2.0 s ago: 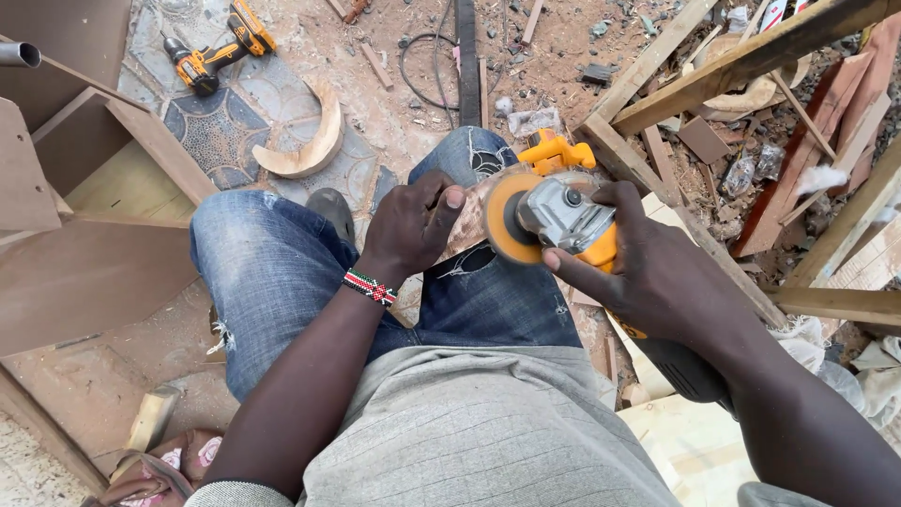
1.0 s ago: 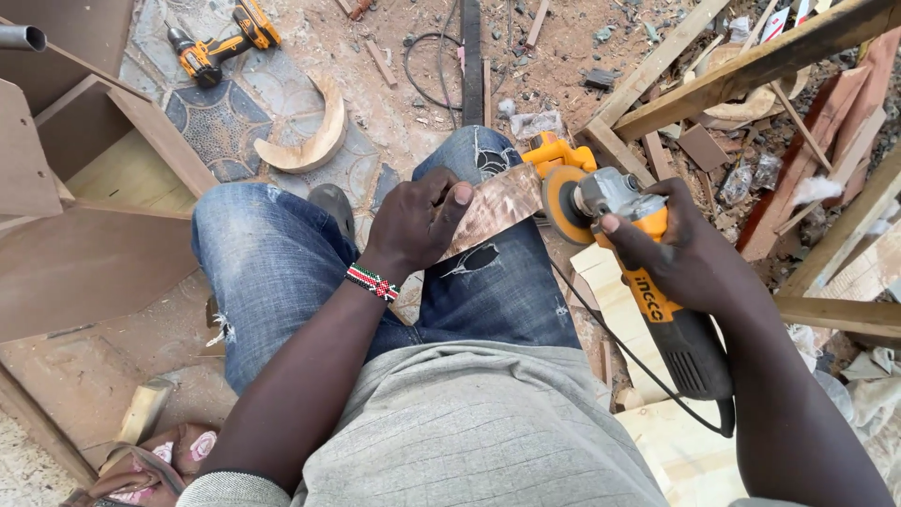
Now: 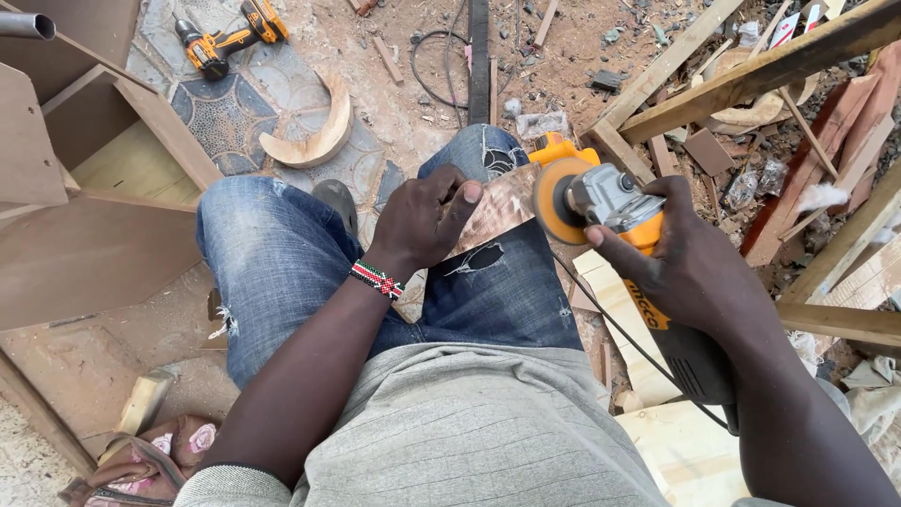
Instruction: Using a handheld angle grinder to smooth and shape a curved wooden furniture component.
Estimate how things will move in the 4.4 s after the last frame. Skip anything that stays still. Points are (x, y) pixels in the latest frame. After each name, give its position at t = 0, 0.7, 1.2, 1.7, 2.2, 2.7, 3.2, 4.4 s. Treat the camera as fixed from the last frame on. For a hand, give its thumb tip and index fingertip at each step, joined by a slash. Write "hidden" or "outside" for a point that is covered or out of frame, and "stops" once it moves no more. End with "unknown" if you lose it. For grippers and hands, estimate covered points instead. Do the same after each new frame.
orange and black angle grinder: (648, 270) (626, 257) (639, 240) (642, 238) (651, 252) (663, 265) (643, 285) (650, 277)
curved wooden piece with blue markings: (469, 223) (462, 231) (455, 234) (453, 232) (462, 226) (465, 227) (458, 227) (432, 150)
left hand: (476, 189)/(461, 206) (469, 182)/(460, 210) (424, 152)/(480, 200) (420, 156)/(478, 198) (424, 162)/(469, 202) (422, 164)/(464, 207) (415, 160)/(463, 203) (427, 100)/(426, 130)
right hand: (597, 238)/(653, 194) (563, 241)/(610, 180) (569, 224)/(622, 169) (575, 210)/(632, 151) (615, 194)/(635, 193) (632, 202)/(649, 211) (610, 232)/(629, 200) (679, 226)/(685, 217)

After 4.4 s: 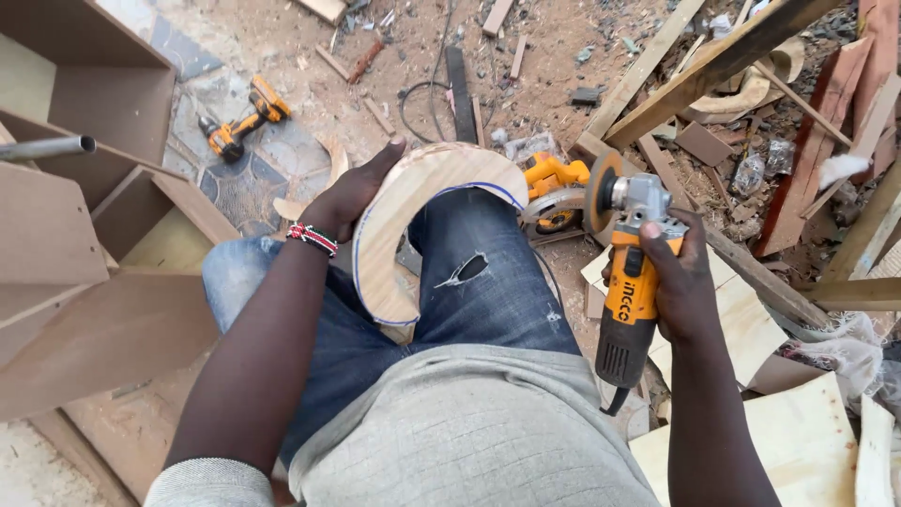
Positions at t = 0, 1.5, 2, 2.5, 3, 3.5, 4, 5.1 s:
orange and black angle grinder: (632, 279) (638, 263) (619, 223) (569, 211) (525, 295) (611, 223) (646, 295) (620, 282)
curved wooden piece with blue markings: (408, 186) (418, 229) (416, 240) (433, 253) (436, 226) (436, 240) (429, 232) (427, 230)
left hand: (395, 144)/(403, 169) (393, 240)/(406, 210) (370, 230)/(417, 207) (400, 231)/(436, 220) (401, 229)/(440, 228) (399, 228)/(431, 215) (391, 230)/(425, 223) (390, 225)/(419, 228)
right hand: (648, 226)/(659, 215) (596, 235)/(631, 194) (569, 190)/(600, 144) (498, 216)/(527, 142) (461, 321)/(483, 240) (560, 171)/(600, 144) (636, 228)/(633, 245) (640, 214)/(598, 253)

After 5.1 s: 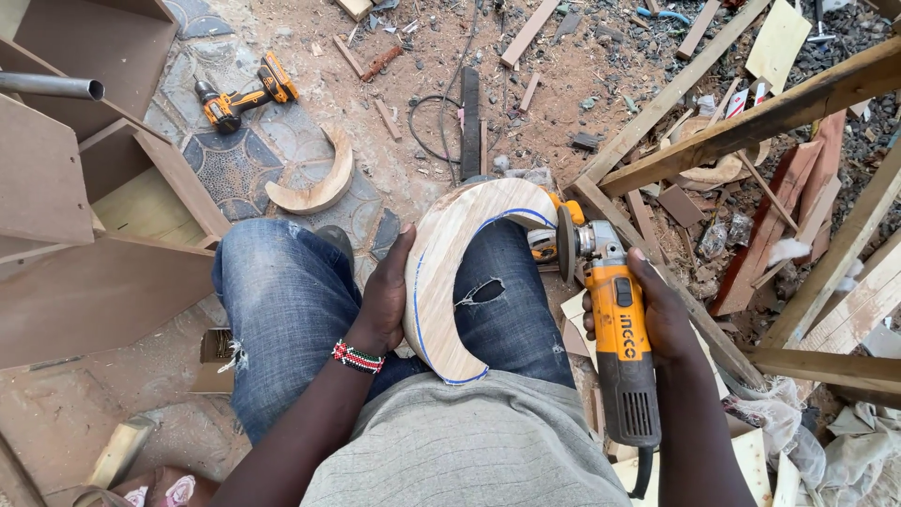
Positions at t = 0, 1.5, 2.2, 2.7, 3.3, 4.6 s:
orange and black angle grinder: (618, 315) (640, 278) (628, 301) (641, 296) (649, 337) (664, 236)
curved wooden piece with blue markings: (441, 242) (461, 236) (467, 259) (474, 264) (474, 276) (485, 289)
left hand: (407, 233)/(429, 240) (425, 204)/(442, 257) (443, 191)/(480, 211) (446, 202)/(467, 229) (460, 236)/(453, 240) (475, 277)/(471, 276)
right hand: (644, 253)/(598, 286) (646, 211)/(632, 230) (591, 270)/(608, 226) (600, 261)/(631, 226) (612, 303)/(635, 255) (640, 175)/(642, 184)

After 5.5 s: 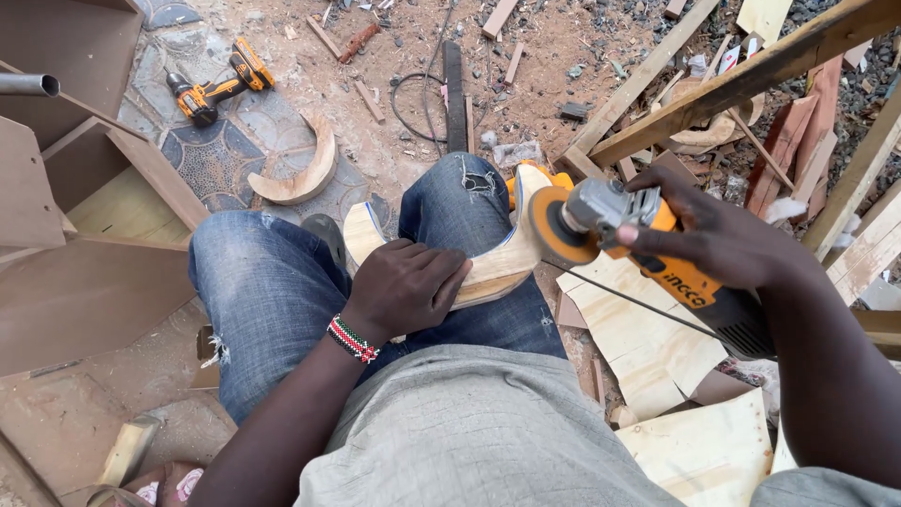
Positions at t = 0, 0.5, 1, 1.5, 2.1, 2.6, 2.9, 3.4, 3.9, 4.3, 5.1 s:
orange and black angle grinder: (672, 262) (630, 316) (698, 339) (678, 361) (671, 344) (663, 328) (652, 281) (514, 198) (447, 211) (541, 199) (636, 304)
curved wooden piece with blue markings: (473, 279) (471, 287) (473, 294) (479, 294) (409, 168) (398, 220) (373, 234) (381, 230) (372, 240) (378, 222) (374, 215)
left hand: (463, 262)/(456, 264) (458, 258)/(461, 234) (493, 234)/(439, 276) (487, 245)/(492, 279) (366, 210)/(391, 179) (351, 278)/(414, 267) (374, 342)/(366, 314) (396, 325)/(371, 347) (401, 362)/(377, 375) (400, 357)/(379, 373) (362, 342)/(361, 343)
right hand: (629, 233)/(627, 188) (574, 321)/(596, 255) (710, 290)/(719, 267) (711, 317)/(701, 303) (702, 294)/(686, 275) (682, 267)/(670, 251) (631, 224)/(651, 191) (428, 188)/(465, 128) (359, 226)/(386, 143) (452, 178)/(491, 129) (590, 253)/(612, 230)

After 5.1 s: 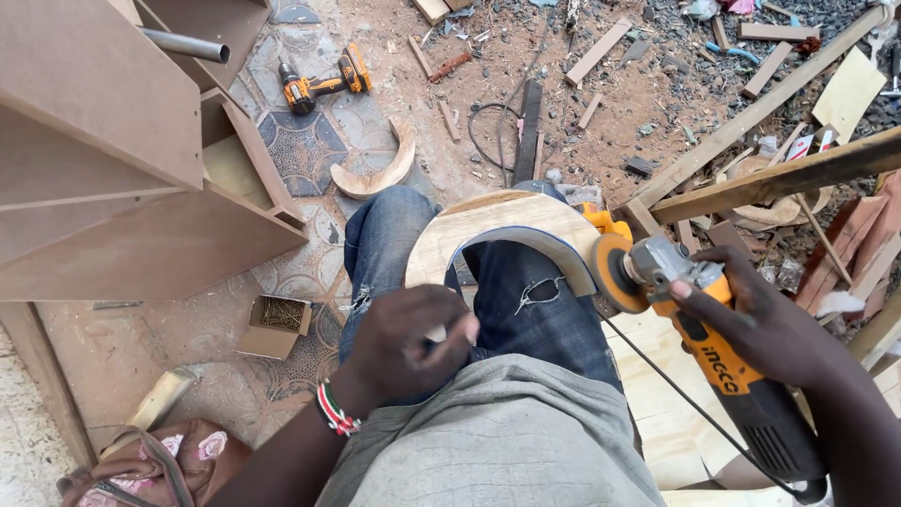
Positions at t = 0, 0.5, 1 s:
orange and black angle grinder: (715, 346) (727, 373) (725, 329)
left hand: (469, 327)/(466, 328) (479, 188)/(474, 189) (338, 177)/(272, 109)
right hand: (679, 290)/(695, 274) (721, 317)/(725, 292) (711, 276)/(711, 252)

